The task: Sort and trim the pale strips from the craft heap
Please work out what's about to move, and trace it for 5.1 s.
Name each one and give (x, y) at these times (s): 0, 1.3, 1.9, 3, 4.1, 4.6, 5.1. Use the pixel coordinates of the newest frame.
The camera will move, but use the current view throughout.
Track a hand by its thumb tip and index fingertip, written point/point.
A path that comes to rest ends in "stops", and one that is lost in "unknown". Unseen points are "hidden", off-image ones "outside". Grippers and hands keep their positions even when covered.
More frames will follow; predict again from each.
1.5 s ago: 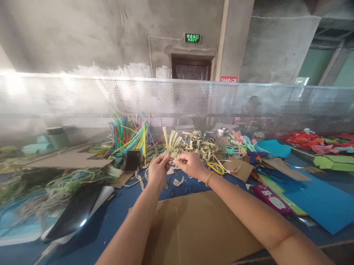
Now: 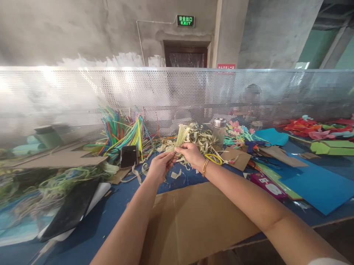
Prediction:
bunch of pale strips: (180, 140) (161, 137) (170, 153) (167, 138) (164, 138) (162, 139) (173, 153)
left hand: (176, 153)/(175, 154) (165, 151)/(164, 150) (175, 156)/(177, 157) (169, 152)/(169, 151) (168, 152)/(168, 149) (167, 152)/(166, 151) (175, 157)/(176, 160)
right hand: (174, 148)/(178, 152) (177, 150)/(179, 153) (173, 151)/(171, 154) (175, 150)/(168, 148) (175, 151)/(175, 151) (177, 152)/(180, 155) (173, 155)/(171, 157)

